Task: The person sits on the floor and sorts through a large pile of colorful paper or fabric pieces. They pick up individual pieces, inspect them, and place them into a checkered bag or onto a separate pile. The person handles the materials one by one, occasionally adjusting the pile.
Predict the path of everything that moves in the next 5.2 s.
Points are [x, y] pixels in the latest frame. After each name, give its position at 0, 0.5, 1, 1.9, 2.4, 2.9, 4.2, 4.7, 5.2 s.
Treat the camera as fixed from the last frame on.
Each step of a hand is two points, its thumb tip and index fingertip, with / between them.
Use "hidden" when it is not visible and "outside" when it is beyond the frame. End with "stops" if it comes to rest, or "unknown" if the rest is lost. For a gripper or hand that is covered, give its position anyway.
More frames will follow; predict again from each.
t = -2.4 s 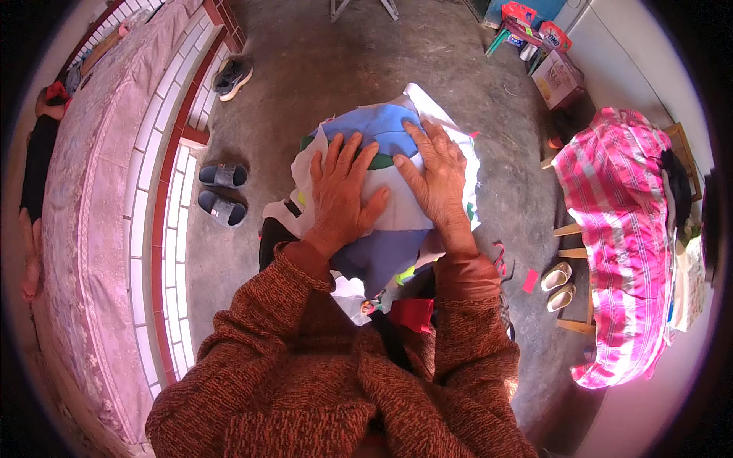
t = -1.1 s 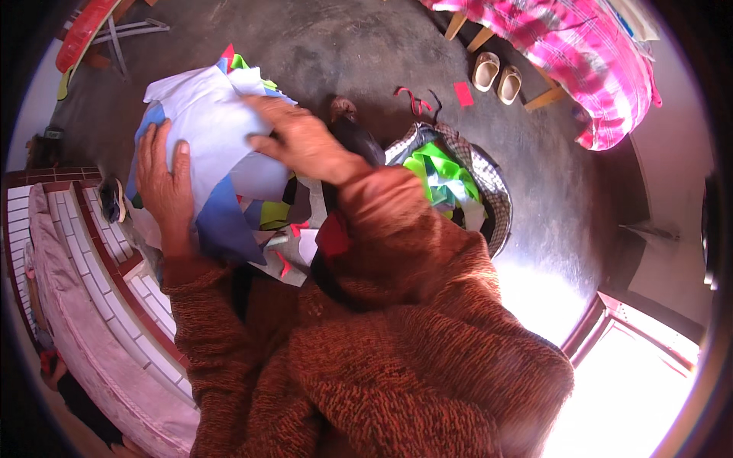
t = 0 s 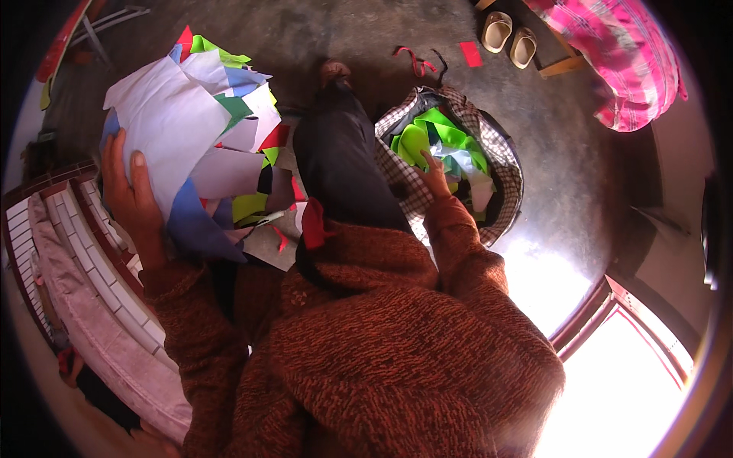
bunch of lime, green and blue fabric pieces: [426, 147] [417, 145] [412, 161] [439, 169] [33, 170] [90, 228] [120, 186] [127, 176] [137, 165]
left hand: [135, 155]/[124, 133] [139, 154]/[126, 133] [150, 150]/[128, 132] [152, 149]/[129, 132] [131, 170]/[99, 161] [117, 193]/[110, 191] [122, 145]/[109, 132] [106, 125]/[97, 107] [123, 145]/[118, 144]
right hand: [411, 170]/[422, 149] [438, 152]/[436, 151] [443, 163]/[442, 166] [542, 121]/[518, 104] [100, 91]/[117, 42] [164, 214]/[146, 213] [175, 217]/[157, 222] [175, 220]/[159, 222] [174, 213]/[162, 219]

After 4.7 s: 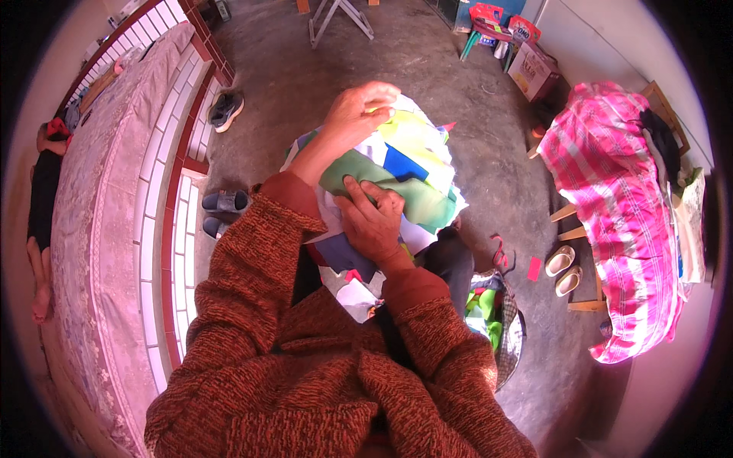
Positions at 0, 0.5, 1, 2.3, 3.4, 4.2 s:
bunch of lime, green and blue fabric pieces: [403, 166] [401, 165] [393, 158] [386, 159] [396, 169] [396, 169]
left hand: [391, 113]/[395, 95] [368, 130]/[363, 124] [353, 113]/[347, 112] [366, 113]/[364, 103] [389, 150]/[388, 124] [376, 140]/[383, 121]
right hand: [348, 211]/[342, 199] [352, 206]/[345, 199] [356, 219]/[353, 208] [368, 206]/[373, 168] [489, 270]/[495, 259] [450, 346]/[452, 345]

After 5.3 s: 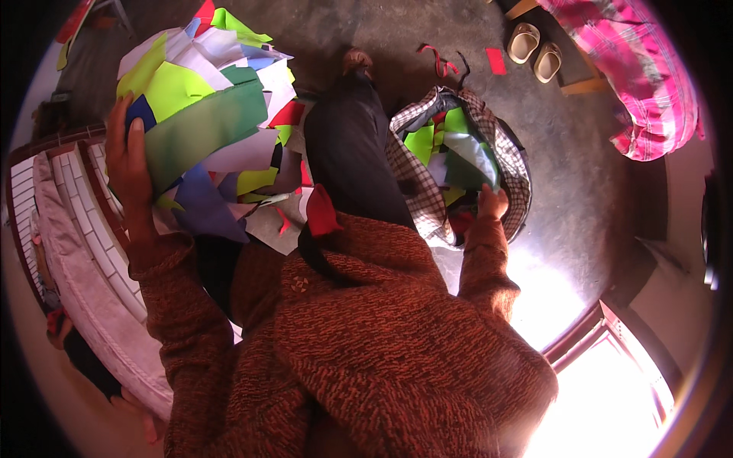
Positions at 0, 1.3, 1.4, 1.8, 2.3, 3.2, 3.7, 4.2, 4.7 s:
dark green fabric strip: [467, 169] [347, 1] outside [229, 32] [237, 64] [95, 80] [135, 104] [151, 96] [166, 77]
left hand: [133, 122]/[131, 97] [155, 112]/[134, 92] [154, 113]/[125, 95] [193, 138]/[131, 99] [117, 160]/[114, 142] [25, 155]/[32, 122] [72, 175]/[81, 161] [87, 175]/[87, 171] [126, 112]/[117, 107]
right hand: [484, 182]/[490, 181] outside outside [190, 12]/[179, 4] [256, 26]/[237, 16] [326, 147]/[315, 144] stops

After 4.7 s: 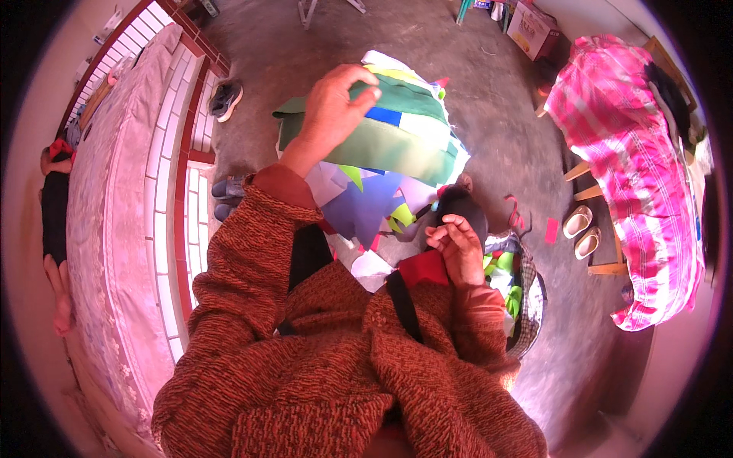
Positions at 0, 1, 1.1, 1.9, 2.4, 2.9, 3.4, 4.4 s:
pale lavender fabric strip: hidden hidden hidden [475, 297] [475, 297] [474, 292] [472, 292] [524, 243]
left hand: [371, 91]/[369, 81] [387, 117]/[389, 109] [388, 118]/[389, 109] [373, 109]/[374, 105] [368, 107]/[369, 103] [368, 107]/[371, 103] [366, 106]/[369, 102] [386, 113]/[388, 105]
right hand: [454, 225]/[446, 219] [499, 234]/[490, 223] [512, 244]/[505, 235] [459, 316]/[461, 313] [461, 307]/[465, 301] [483, 303]/[481, 299] [461, 302]/[474, 291] [550, 254]/[551, 238]

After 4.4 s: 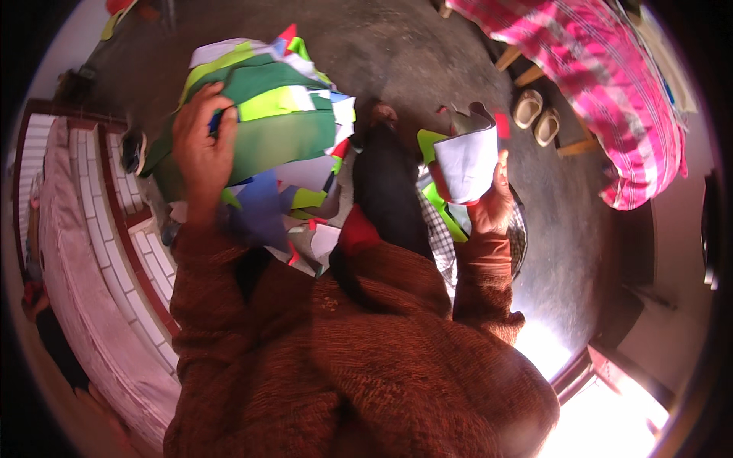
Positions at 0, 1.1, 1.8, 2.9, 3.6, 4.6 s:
pale lavender fabric strip: [467, 163] [381, 141] [276, 62] [220, 133] stops
red fabric strip: [441, 183] [364, 207] [363, 202] [358, 205] [364, 204] hidden
lime green fabric piece: [435, 189] [382, 175] [386, 158] [376, 160] [383, 158] hidden
left hand: [230, 108]/[227, 100] [361, 163]/[366, 149] [175, 70]/[202, 56] unknown
right hand: [502, 167]/[496, 147] [397, 172]/[401, 135] [374, 179]/[395, 141] [369, 182]/[382, 154] [375, 180]/[391, 150] [385, 175]/[395, 139]

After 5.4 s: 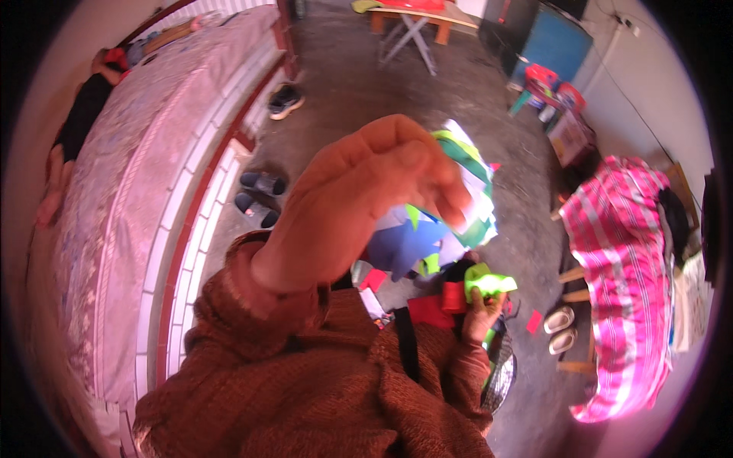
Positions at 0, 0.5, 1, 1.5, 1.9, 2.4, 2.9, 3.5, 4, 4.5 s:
red fabric strip: [454, 298] [449, 293] [453, 297] [451, 297] [458, 291] [457, 295] [455, 293] [476, 262] [440, 169] [412, 177]
left hand: [404, 140]/[439, 177] [613, 450]/[594, 427] [571, 424]/[540, 420] [498, 410]/[491, 399] [461, 305]/[467, 273] [449, 311]/[451, 281] [446, 289]/[450, 278] [469, 263]/[469, 263] [435, 168]/[441, 176] [417, 139]/[405, 125]
right hand: [474, 289]/[495, 278] [472, 285]/[489, 274] [473, 289]/[499, 276] [475, 290]/[495, 278] [482, 289]/[496, 279] [503, 300]/[505, 290] [504, 302]/[506, 292] [499, 301]/[502, 292] [501, 299]/[506, 291] [501, 298]/[507, 286]

